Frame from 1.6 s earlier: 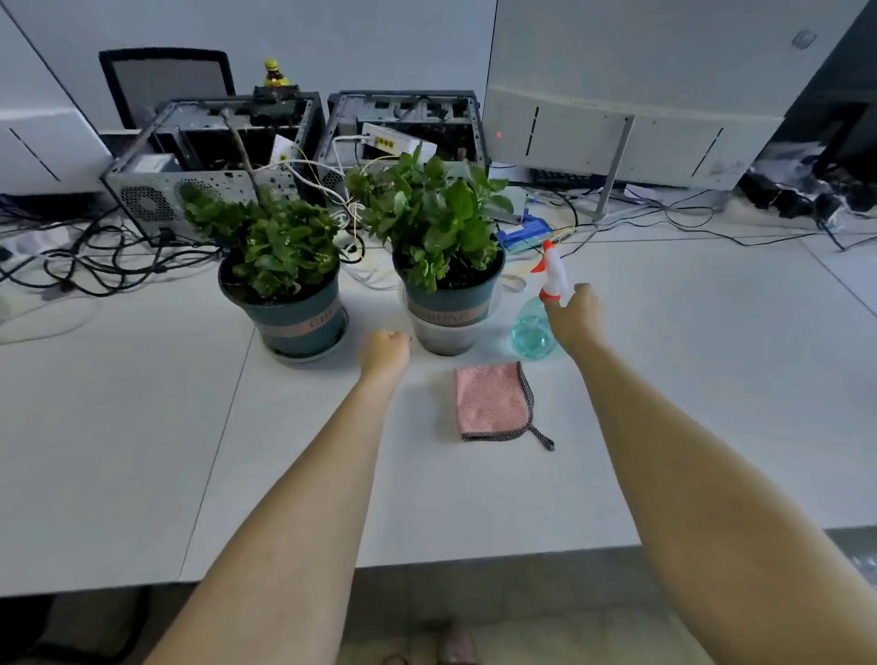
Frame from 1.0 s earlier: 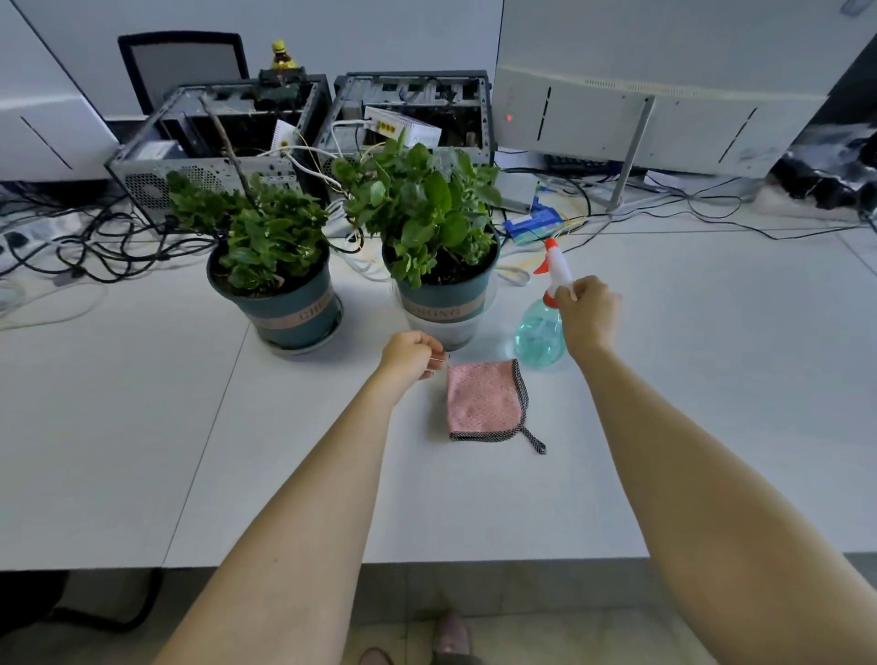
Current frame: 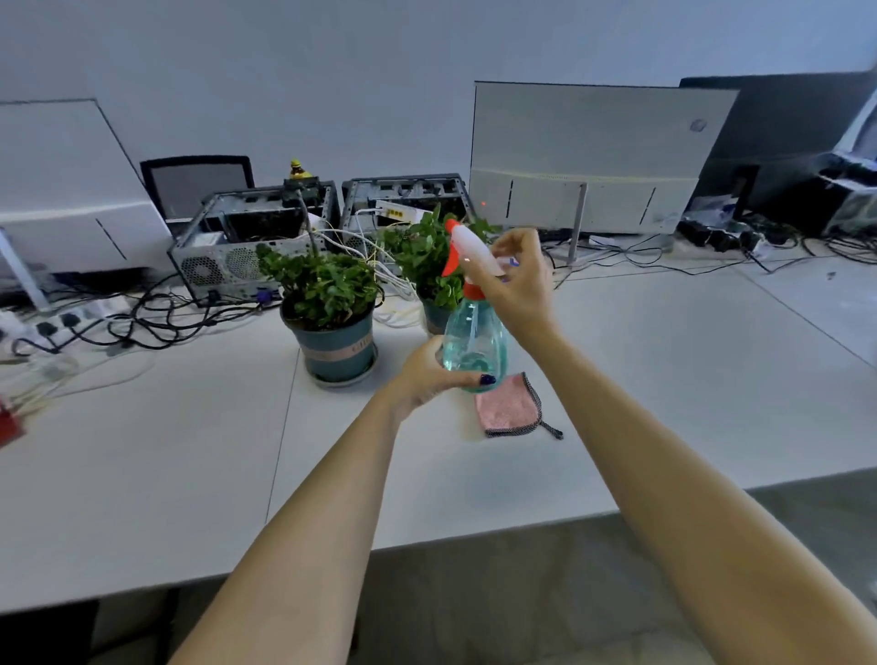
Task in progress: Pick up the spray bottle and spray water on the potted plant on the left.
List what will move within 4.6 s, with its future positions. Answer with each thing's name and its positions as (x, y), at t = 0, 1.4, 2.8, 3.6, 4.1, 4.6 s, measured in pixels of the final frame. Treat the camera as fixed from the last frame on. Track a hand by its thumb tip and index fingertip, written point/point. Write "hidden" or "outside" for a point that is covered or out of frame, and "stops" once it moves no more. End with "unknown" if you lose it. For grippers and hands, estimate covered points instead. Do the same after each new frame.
teal spray bottle with white and red nozzle: (474, 326) (328, 384) (371, 369) (342, 299) (338, 298) (395, 298)
left hand: (494, 380)/(477, 345) (291, 347)/(297, 348) (314, 333)/(320, 341) stops
right hand: (460, 261)/(492, 249) (299, 327)/(301, 325) (346, 309)/(338, 293) (289, 252)/(295, 259) (299, 239)/(303, 252) (349, 255)/(352, 262)

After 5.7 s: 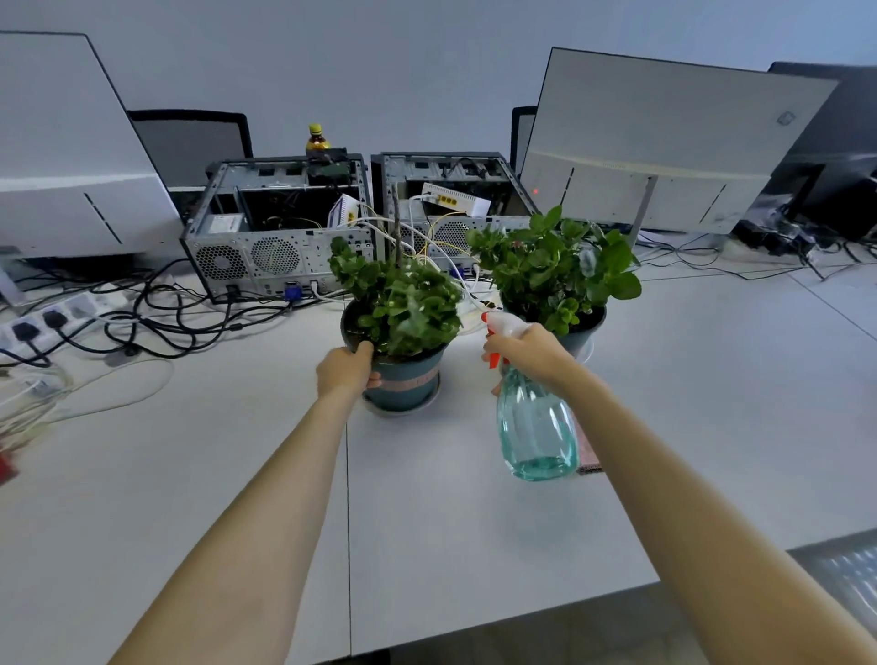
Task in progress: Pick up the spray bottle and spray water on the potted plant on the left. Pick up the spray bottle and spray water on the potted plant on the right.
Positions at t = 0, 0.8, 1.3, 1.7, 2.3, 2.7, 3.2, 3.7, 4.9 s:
teal spray bottle with white and red nozzle: (532, 414) (498, 378) (517, 421) (522, 432) (530, 441) (529, 443) (529, 441) (587, 435) (684, 428)
leafy plant in teal pot with translucent white base: (555, 295) (555, 295) (555, 295) (555, 295) (555, 295) (555, 295) (555, 295) (555, 295) (575, 330)
left hand: (362, 340)/(373, 362) (335, 350)/(337, 346) (333, 350)/(340, 350) (345, 419)/(350, 425) (375, 448)/(374, 450) (397, 436)/(388, 424) (397, 434)/(370, 410) (464, 419)/(473, 413) (523, 384)/(528, 388)
right hand: (484, 345)/(483, 359) (445, 315)/(447, 330) (462, 358)/(463, 368) (499, 389)/(515, 370) (508, 418)/(548, 384) (515, 421)/(545, 390) (520, 421)/(542, 389) (577, 406)/(604, 375) (673, 379)/(659, 356)

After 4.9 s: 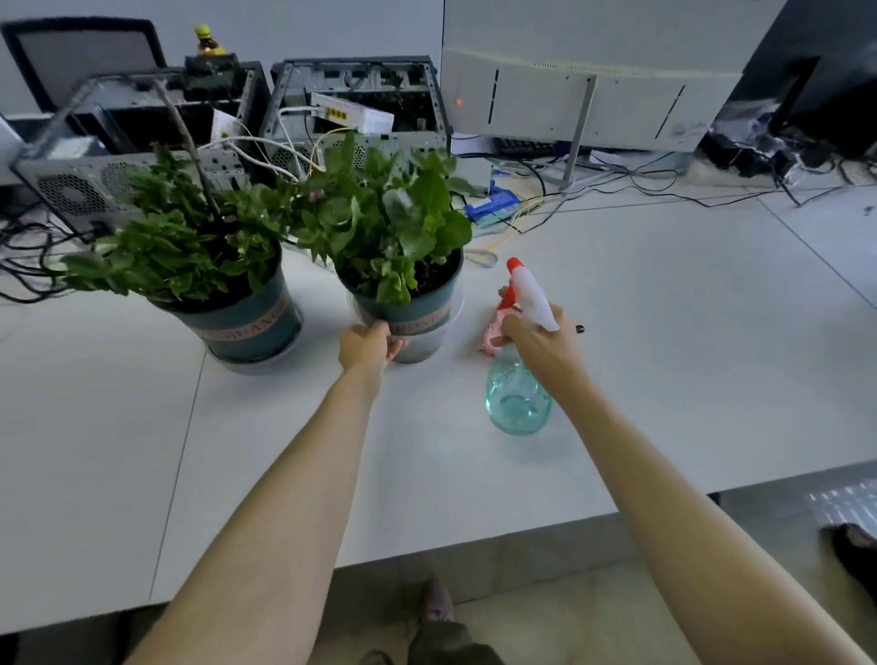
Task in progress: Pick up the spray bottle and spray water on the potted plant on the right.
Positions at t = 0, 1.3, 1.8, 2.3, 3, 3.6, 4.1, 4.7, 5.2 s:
teal spray bottle with white and red nozzle: (518, 377) (497, 467) (510, 416) (516, 385) (527, 399) (534, 372) (509, 371) (499, 328) (533, 359)
leafy plant in teal pot with translucent white base: (397, 263) (361, 344) (362, 346) (366, 347) (347, 339) (344, 335) stops
left hand: (383, 328)/(383, 332) (341, 402)/(337, 404) (333, 400)/(324, 393) (374, 416)/(326, 404) (316, 417)/(285, 395) (310, 416)/(282, 400) (328, 418)/(281, 417) (333, 423)/(294, 414) (333, 425)/(307, 415)
right hand: (513, 321)/(498, 294) (459, 385)/(436, 360) (463, 344)/(447, 338) (467, 316)/(468, 313) (454, 337)/(452, 342) (453, 302)/(459, 321) (422, 303)/(417, 324) (438, 249)/(441, 258) (477, 286)/(475, 291)

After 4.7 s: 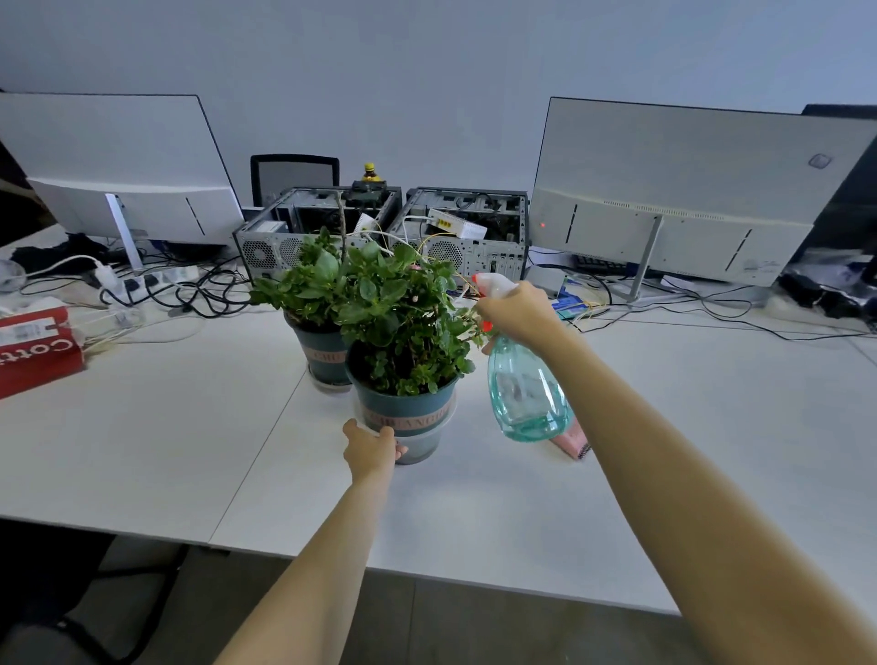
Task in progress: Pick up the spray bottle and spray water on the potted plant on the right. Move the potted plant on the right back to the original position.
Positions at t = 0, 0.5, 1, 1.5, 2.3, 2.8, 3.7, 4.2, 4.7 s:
teal spray bottle with white and red nozzle: (523, 377) (553, 414) (475, 397) (517, 411) (588, 473) (596, 456) stops
leafy plant in teal pot with translucent white base: (404, 363) (404, 364) (391, 368) (403, 363) (404, 361) (404, 361) (404, 361) (416, 355) (472, 312)
left hand: (381, 434)/(354, 422) (380, 435)/(363, 425) (367, 431)/(355, 420) (369, 434)/(361, 433) (376, 446)/(386, 453) (350, 431)/(354, 442) (344, 396)/(352, 393) (369, 370)/(383, 369) (429, 340)/(444, 335)
right hand: (484, 307)/(487, 316) (511, 343)/(513, 351) (409, 327)/(404, 338) (482, 340)/(485, 350) (581, 418)/(606, 409) (558, 459)/(589, 478) (459, 379)/(449, 384) (470, 372)/(448, 376) (515, 332)/(498, 334)

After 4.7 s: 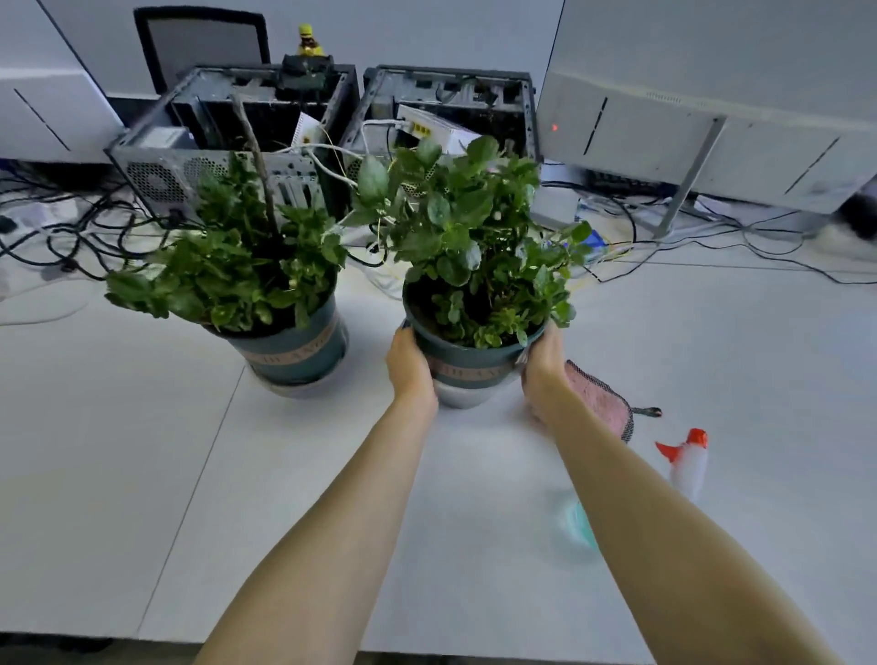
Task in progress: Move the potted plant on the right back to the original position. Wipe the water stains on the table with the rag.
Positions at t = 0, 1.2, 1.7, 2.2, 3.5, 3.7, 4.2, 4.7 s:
teal spray bottle with white and red nozzle: (681, 480) (681, 480) (647, 504) (653, 409) (572, 345) stops
leafy plant in teal pot with translucent white base: (477, 295) (483, 328) stops
pink rag with dark trim: (599, 402) (599, 402) (599, 402) (571, 404) (538, 457) (536, 465) (528, 478) (527, 428)
left hand: (414, 328)/(434, 317) (501, 482)/(513, 489) (526, 485)/(533, 470) (554, 430)/(558, 417) (510, 475)/(530, 447) (509, 490)/(528, 479) (416, 472)/(433, 452) (401, 444)/(397, 406)
right hand: (535, 316)/(507, 310) (541, 489)/(533, 500) (583, 530)/(666, 508) (598, 431)/(658, 408) (553, 411)/(579, 393) (537, 459)/(531, 437) (496, 491)/(500, 447) (497, 431)/(508, 395)

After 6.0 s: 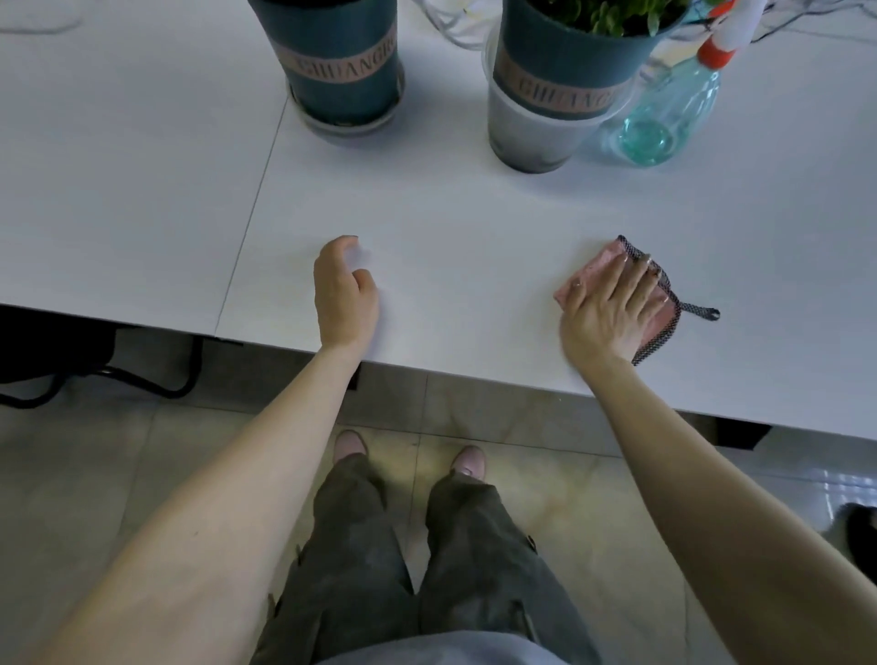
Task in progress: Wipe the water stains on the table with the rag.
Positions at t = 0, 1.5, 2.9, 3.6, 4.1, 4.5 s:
pink rag with dark trim: (619, 299) (452, 127) (330, 209) (324, 214) (282, 164) (260, 85)
left hand: (349, 272)/(351, 239) (266, 157)/(269, 140) (266, 198)/(261, 168) (354, 215)/(346, 180) (306, 158)/(292, 125) (283, 82)/(286, 53)
right hand: (583, 283)/(629, 261) (421, 117)/(435, 86) (287, 213)/(303, 170) (412, 213)/(412, 174) (407, 177)/(426, 146) (411, 171)/(425, 155)

